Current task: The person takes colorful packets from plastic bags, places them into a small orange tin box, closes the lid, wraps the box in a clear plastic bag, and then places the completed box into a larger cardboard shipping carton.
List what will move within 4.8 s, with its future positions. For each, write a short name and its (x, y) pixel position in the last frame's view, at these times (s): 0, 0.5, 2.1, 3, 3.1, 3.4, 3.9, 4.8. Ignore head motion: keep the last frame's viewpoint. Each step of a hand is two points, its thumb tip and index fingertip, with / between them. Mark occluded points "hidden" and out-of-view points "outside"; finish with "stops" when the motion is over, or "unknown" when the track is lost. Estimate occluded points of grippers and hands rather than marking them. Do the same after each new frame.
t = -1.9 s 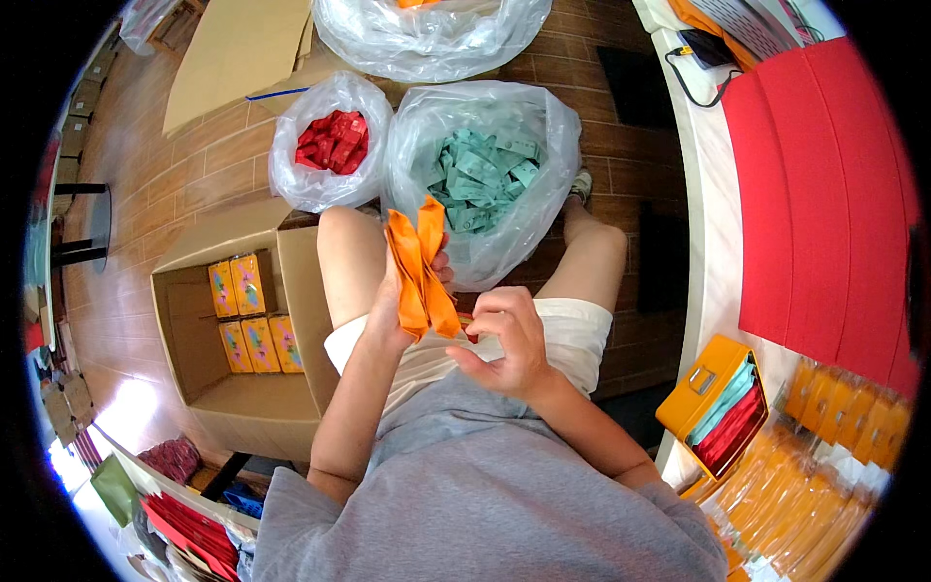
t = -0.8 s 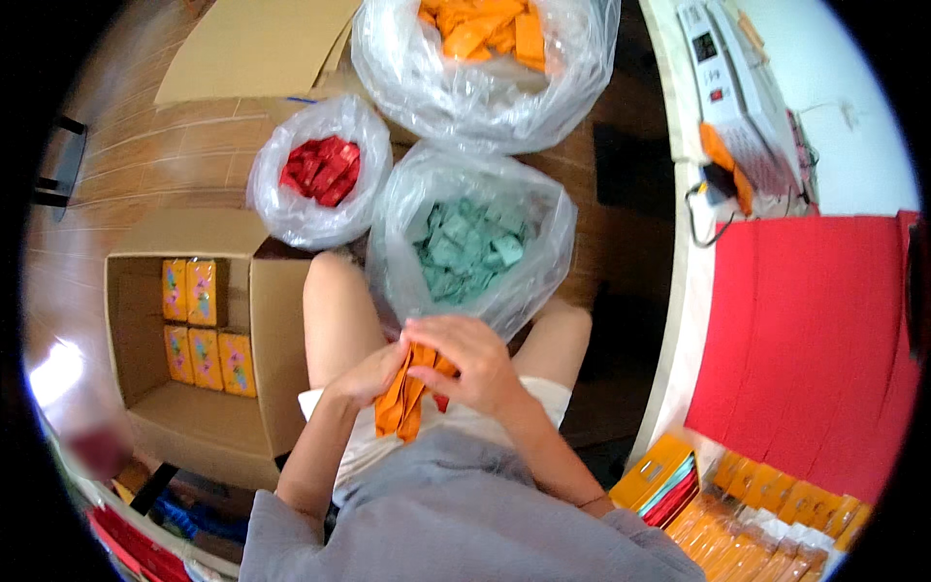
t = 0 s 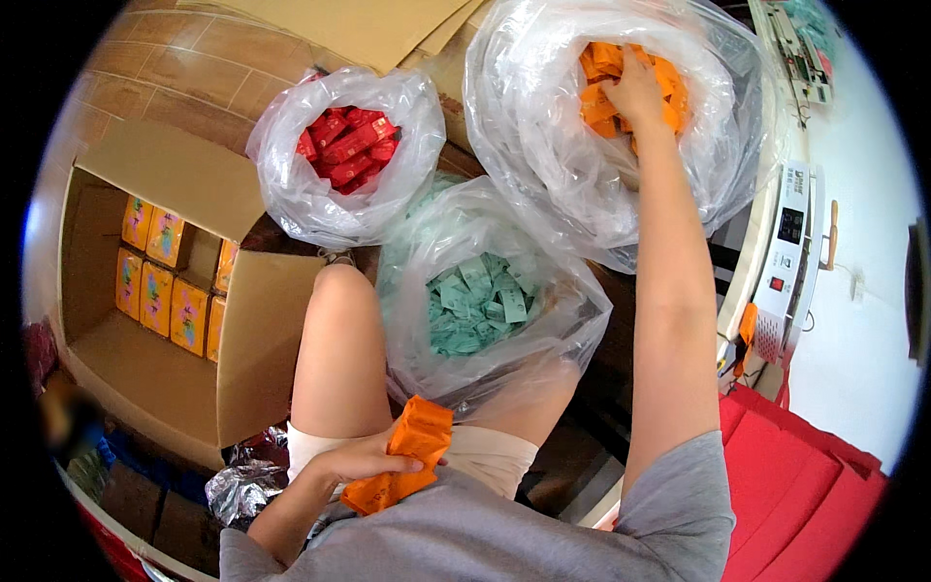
bunch of orange packets: (402, 455) (385, 419) (467, 540) outside outside (583, 571) (575, 569) (572, 560)
single orange packet: (608, 99) (591, 222) (511, 567) hidden hidden hidden hidden hidden
left hand: (419, 468)/(433, 441) (394, 406)/(412, 402) (470, 561)/(496, 514) outside outside (592, 581)/(613, 563) (595, 569)/(607, 558) (589, 564)/(607, 559)
right hand: (610, 72)/(625, 50) (608, 219)/(605, 217) (479, 554)/(517, 517) outside outside outside/(610, 571) (596, 581)/(604, 569) (586, 564)/(590, 563)

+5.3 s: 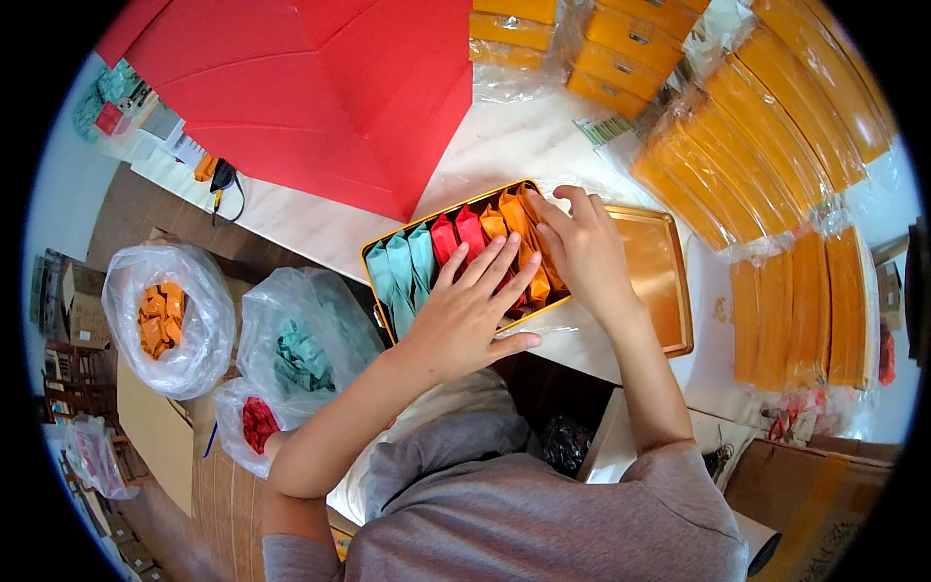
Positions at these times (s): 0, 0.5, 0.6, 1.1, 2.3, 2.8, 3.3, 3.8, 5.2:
orange tin box: (465, 268) (465, 268) (465, 268) (465, 268) (465, 268) (465, 268) (471, 279) (462, 275) (482, 251)
orange printed tin lid: (644, 279) (644, 279) (644, 279) (647, 285) (494, 275) (471, 269) (471, 272) (455, 273) (481, 241)
left hand: (536, 338)/(530, 254) (488, 259)/(496, 212) (494, 263)/(506, 214) (512, 277)/(523, 225) (403, 229)/(389, 234) (376, 227)/(361, 241) (371, 256)/(368, 247) (377, 252)/(373, 243) (384, 261)/(385, 246)
right hand: (543, 232)/(535, 200) (543, 270)/(527, 235) (553, 261)/(543, 229) (617, 288)/(630, 296) (590, 232)/(589, 232) (560, 223)/(565, 225) (549, 203)/(546, 193) (452, 333)/(441, 264) (569, 204)/(569, 214)

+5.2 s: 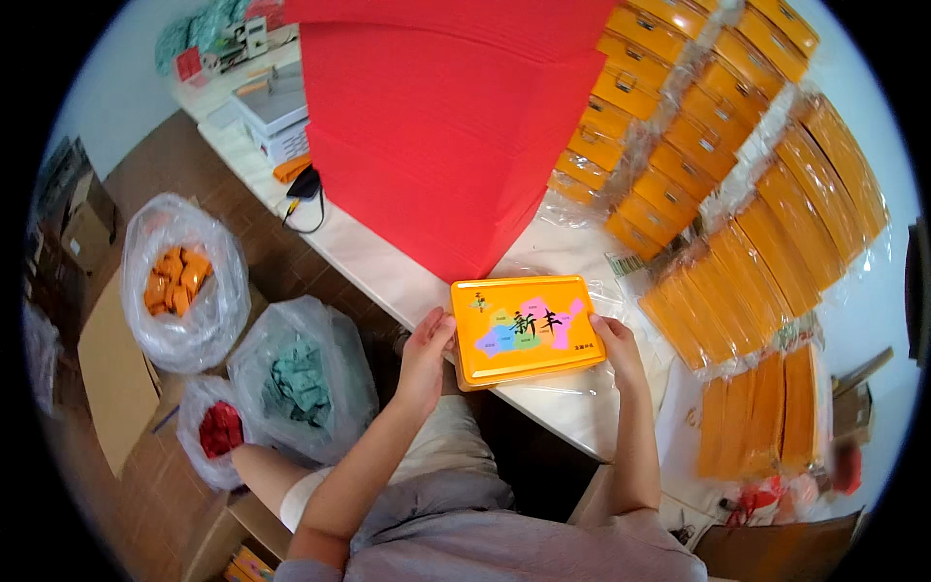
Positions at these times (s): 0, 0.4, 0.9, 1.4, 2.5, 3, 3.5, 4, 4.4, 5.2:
orange tin box: (525, 335) (533, 332) (531, 331) (537, 331) (703, 371) (594, 451) (612, 422) (629, 400) (613, 395) (604, 382)
orange printed tin lid: (525, 327) (521, 327) (519, 326) (526, 328) (753, 380) (604, 450) (615, 415) (631, 394) (607, 392) (597, 378)
small clear plastic bag: (582, 291) (582, 291) (582, 291) (582, 291) (578, 345) (598, 289) (580, 293) (577, 286) (576, 292) (584, 264)
left hand: (449, 320)/(442, 310) (460, 347)/(444, 329) (470, 339)/(444, 312) (480, 345)/(452, 307) (537, 327)/(538, 323) (567, 308)/(560, 307) (554, 335)/(550, 333) (563, 353)/(560, 349) (565, 367)/(562, 363) (572, 363)/(573, 359)
right hand: (594, 316)/(588, 325) (584, 311)/(574, 322) (582, 309)/(581, 304) (593, 307)/(578, 302) (677, 388)/(646, 369) (680, 451)/(658, 441) (684, 444)/(669, 434) (672, 443)/(664, 427) (646, 445)/(659, 434) (633, 436)/(626, 417)

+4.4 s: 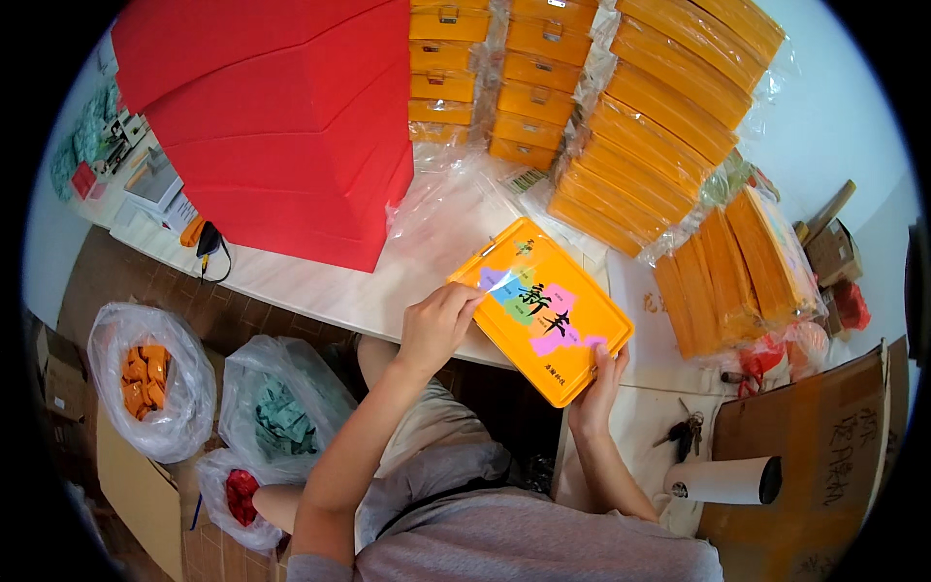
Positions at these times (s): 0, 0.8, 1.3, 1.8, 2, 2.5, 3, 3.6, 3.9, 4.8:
orange tin box: (541, 310) (523, 298) (519, 289) (516, 288) (510, 285) (515, 278) (516, 278) (508, 270) (521, 263) (417, 319)
orange printed tin lid: (541, 308) (523, 295) (523, 285) (516, 287) (510, 284) (518, 275) (517, 277) (508, 270) (521, 263) (419, 314)
small clear plastic bag: (454, 226) (450, 196) (458, 185) (465, 187) (462, 191) (467, 196) (465, 200) (466, 211) (503, 230) (412, 279)
left hand: (477, 300)/(472, 298) (482, 294)/(479, 290) (442, 264)/(429, 252) (435, 239)/(421, 244) (425, 252)/(417, 240) (432, 275)/(426, 257) (447, 277)/(442, 274) (493, 281)/(495, 268) (534, 331)/(541, 313) (272, 382)/(245, 352)
right hand: (602, 347)/(616, 331) (584, 342)/(572, 327) (582, 331)/(568, 316) (572, 333)/(567, 321) (574, 331)/(569, 318) (586, 319)/(568, 308) (579, 322)/(570, 311) (562, 327)/(581, 308) (575, 320)/(589, 304) (534, 316)/(484, 274)

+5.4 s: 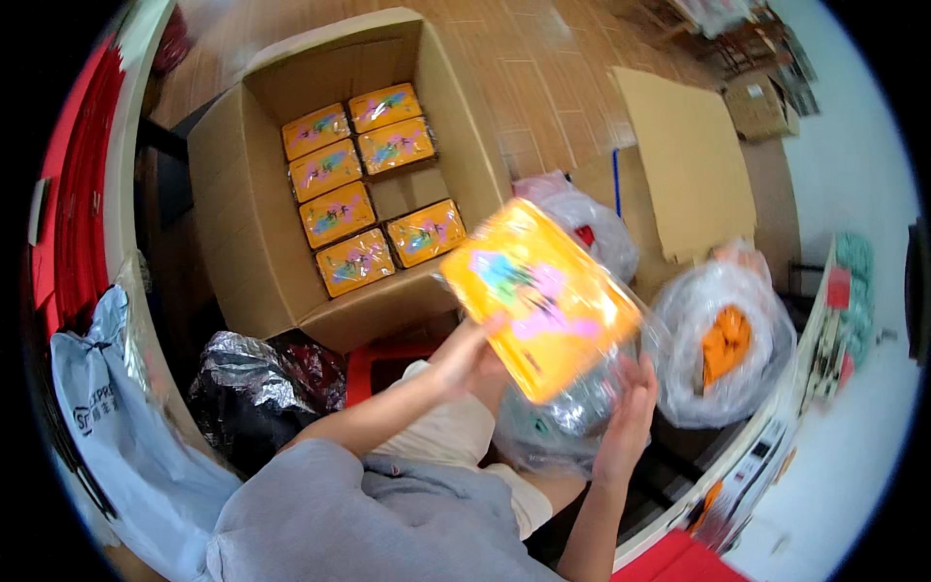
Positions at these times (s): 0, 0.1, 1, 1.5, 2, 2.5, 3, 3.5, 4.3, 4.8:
orange tin box: (541, 300) (458, 221) (405, 181) (409, 188) stops
orange printed tin lid: (541, 297) (458, 217) (403, 176) (409, 186) stops
small clear plastic bag: (556, 308) (469, 227) (414, 179) stops
plastic-wrapped orange tin box: (396, 145) (396, 145) (396, 145) (396, 145) (396, 145) (396, 145) (398, 146) (413, 129) (413, 124) (376, 124)
left hand: (495, 316)/(511, 310) (430, 241)/(455, 241) (402, 190)/(413, 197) (414, 208)/(417, 225) (415, 209)/(414, 192) (367, 163)/(351, 164) (434, 146)/(429, 137) (411, 125)/(407, 123) (413, 151)/(395, 124) (363, 137)/(326, 123)
right hand: (644, 388)/(641, 357) (609, 296)/(612, 273) (476, 157)/(492, 136) stops

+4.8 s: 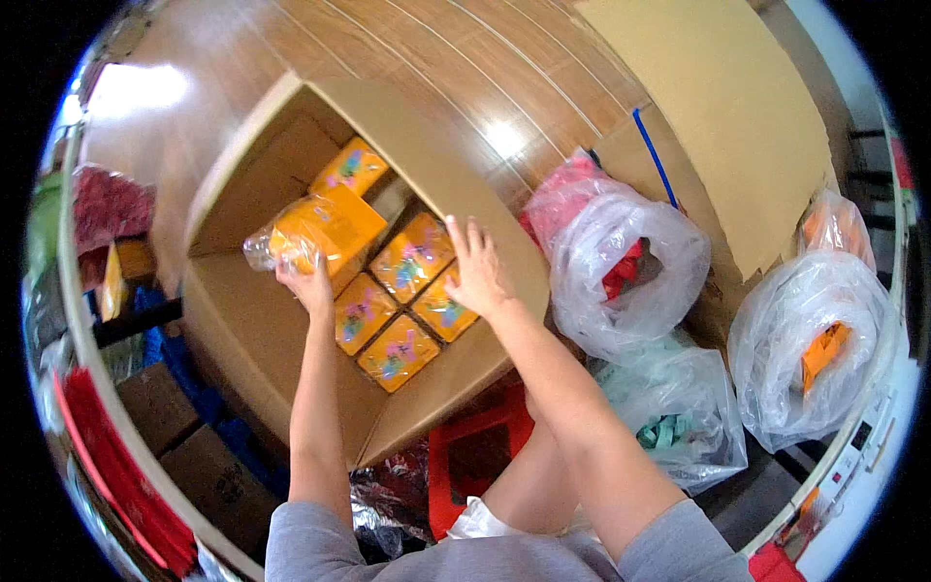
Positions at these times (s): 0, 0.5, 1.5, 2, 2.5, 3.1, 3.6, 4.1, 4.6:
plastic-wrapped orange tin box: (323, 233) (595, 487) outside outside outside hidden hidden hidden hidden
large cardboard carton: (364, 276) (364, 276) (364, 276) (364, 276) (364, 276) (364, 276) (352, 268) (357, 222) (368, 222)
left hand: (320, 252)/(276, 257) (540, 520)/(479, 470) unknown
right hand: (450, 277)/(458, 217) (560, 507)/(586, 513) outside outside outside (576, 305)/(588, 276) (500, 261)/(511, 254) (386, 375)/(398, 365) (507, 179)/(482, 160)

